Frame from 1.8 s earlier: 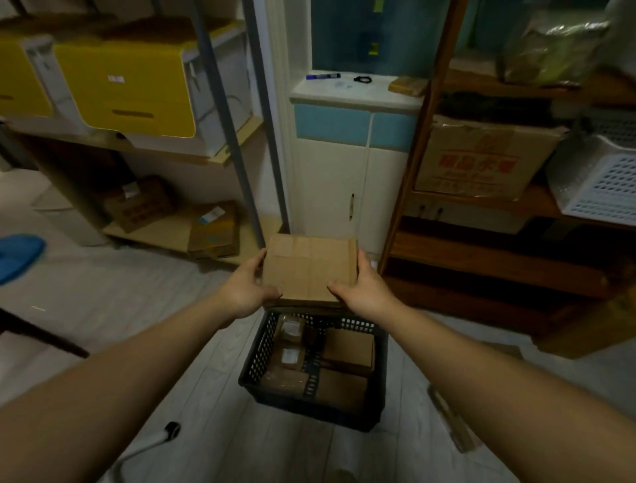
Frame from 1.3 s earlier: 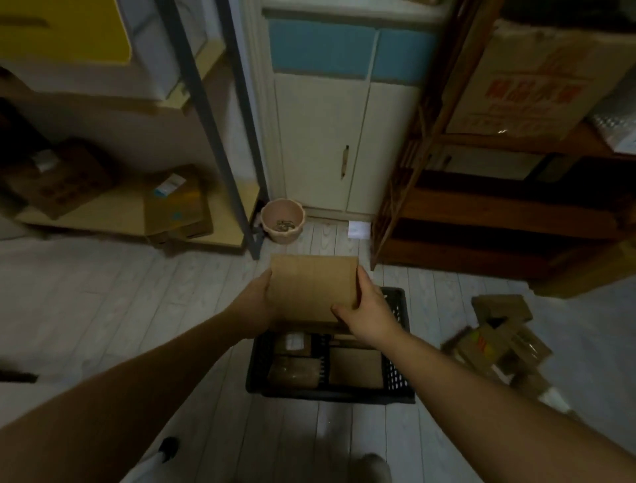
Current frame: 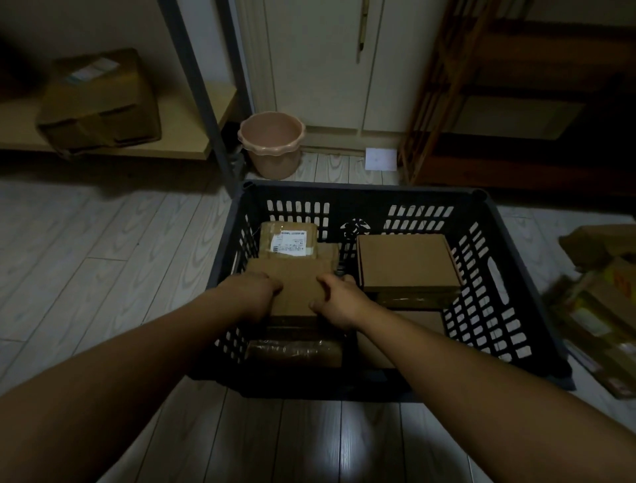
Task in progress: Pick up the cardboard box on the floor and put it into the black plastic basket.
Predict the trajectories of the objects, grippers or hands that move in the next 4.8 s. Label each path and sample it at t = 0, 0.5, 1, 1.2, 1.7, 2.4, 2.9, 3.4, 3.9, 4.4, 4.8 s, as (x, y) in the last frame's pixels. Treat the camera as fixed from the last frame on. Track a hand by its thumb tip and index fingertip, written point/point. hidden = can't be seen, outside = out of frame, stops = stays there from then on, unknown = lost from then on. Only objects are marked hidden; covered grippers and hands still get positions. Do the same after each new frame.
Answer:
left hand: (275, 306)/(282, 283) (309, 30)/(271, 19) unknown
right hand: (308, 302)/(318, 271) outside/(554, 29) unknown

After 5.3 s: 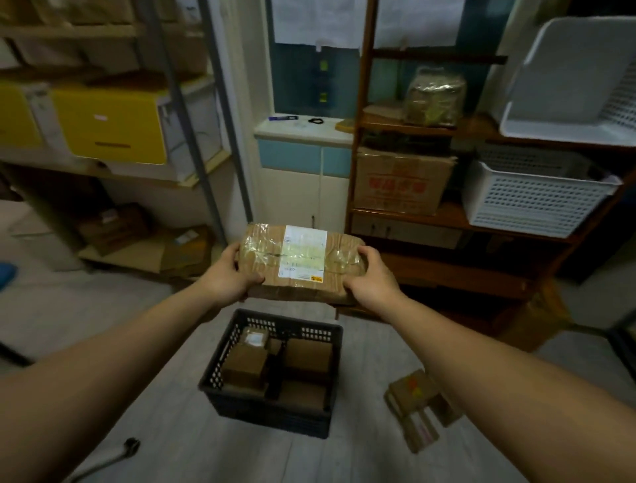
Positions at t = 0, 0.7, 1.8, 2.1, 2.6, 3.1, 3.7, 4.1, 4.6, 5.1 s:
tape-wrapped box with white-green label: (302, 259) (278, 263) (305, 346) (309, 345) stops
left hand: (264, 276)/(247, 238) (250, 268)/(246, 250) (289, 355)/(286, 333) (295, 355)/(289, 332) (281, 319)/(279, 301) (290, 267)/(295, 245) (440, 314)/(435, 277) (489, 328)/(477, 299) (436, 350)/(419, 330) (414, 387)/(400, 371)
right hand: (346, 276)/(356, 242) (298, 273)/(316, 254) (310, 351)/(322, 344) (313, 351)/(323, 341) (311, 323)/(320, 319) (354, 291)/(376, 287) (595, 414)/(615, 400) (597, 388)/(615, 375) (509, 372)/(512, 368) (427, 402)/(428, 403)

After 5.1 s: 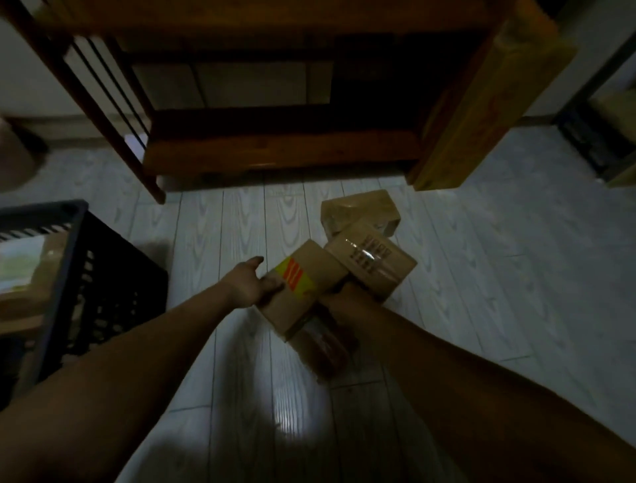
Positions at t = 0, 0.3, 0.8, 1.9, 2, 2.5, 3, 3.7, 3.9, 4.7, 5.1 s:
cardboard box with yellow-red tape: (300, 285) (303, 282) (187, 91) hidden hidden hidden outside (30, 367) (45, 360) outside outside
left hand: (286, 279)/(260, 254) (282, 287)/(274, 279) (17, 36)/(29, 48) unknown
right hand: (316, 300)/(319, 301) (302, 296)/(305, 299) (133, 0)/outside unknown

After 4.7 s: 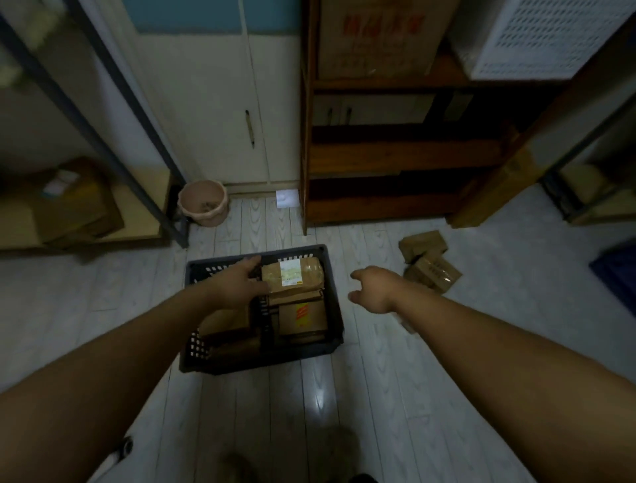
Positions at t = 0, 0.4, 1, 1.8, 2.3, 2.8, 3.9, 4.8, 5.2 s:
cardboard box with printed black squares: (433, 273) (433, 273) (433, 273) (433, 273) (431, 274) (441, 261) (487, 163) (199, 195) (197, 226)
left hand: (275, 283)/(264, 256) (365, 273)/(345, 219) outside/(619, 218) (490, 220)/(466, 207) (441, 261)/(429, 247) (446, 251)/(436, 247) (524, 161)/(464, 126) (157, 209)/(116, 168) (160, 235)/(149, 206)
right hand: (346, 291)/(354, 271) (498, 295)/(503, 257) outside (553, 234)/(551, 228) (450, 278)/(458, 278) (460, 261)/(464, 254) (566, 147)/(576, 87) (233, 185)/(255, 123) (212, 228)/(222, 185)

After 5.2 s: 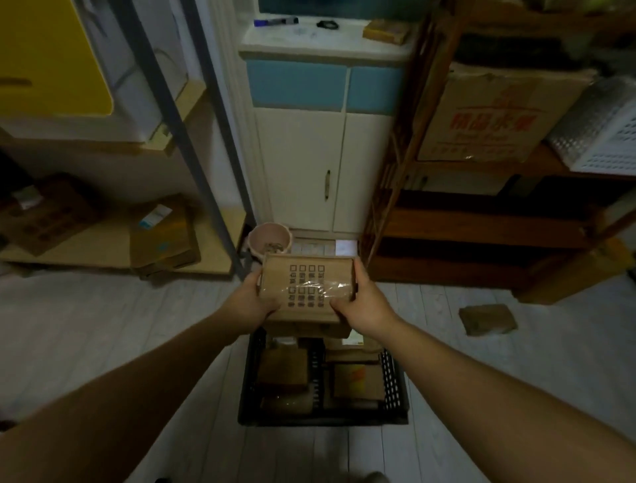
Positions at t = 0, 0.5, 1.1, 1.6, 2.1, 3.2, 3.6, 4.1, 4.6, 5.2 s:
cardboard box with printed black squares: (307, 290) (294, 328) (317, 328) (353, 373) (366, 374) stops
left hand: (279, 300)/(268, 266) (278, 335)/(272, 313) (305, 333)/(297, 314) (341, 384)/(335, 359) (351, 389)/(349, 363) (563, 415)/(518, 333) outside outside (528, 342)/(497, 319) (467, 376)/(459, 366)
right hand: (329, 299)/(341, 256) (303, 336)/(315, 313) (330, 329)/(341, 312) (358, 375)/(370, 355) (367, 379)/(377, 360) outside outside outside (606, 366)/(602, 357) (480, 390)/(483, 392)

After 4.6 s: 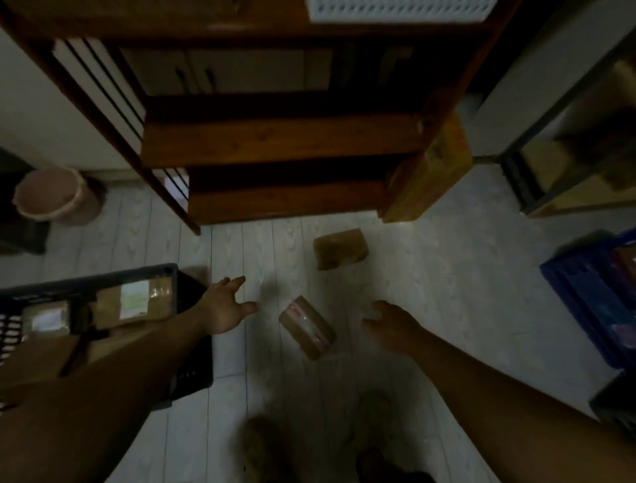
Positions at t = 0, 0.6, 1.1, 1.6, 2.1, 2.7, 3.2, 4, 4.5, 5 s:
cardboard box with white-red tape: (307, 328) (308, 328) (301, 272) (72, 126) hidden hidden outside outside (9, 412) outside
left hand: (260, 301)/(241, 273) (301, 320)/(297, 309) (279, 278)/(271, 262) outside unknown
right hand: (360, 316)/(374, 299) (314, 333)/(326, 331) (330, 264)/(348, 245) (186, 130)/(232, 45) unknown

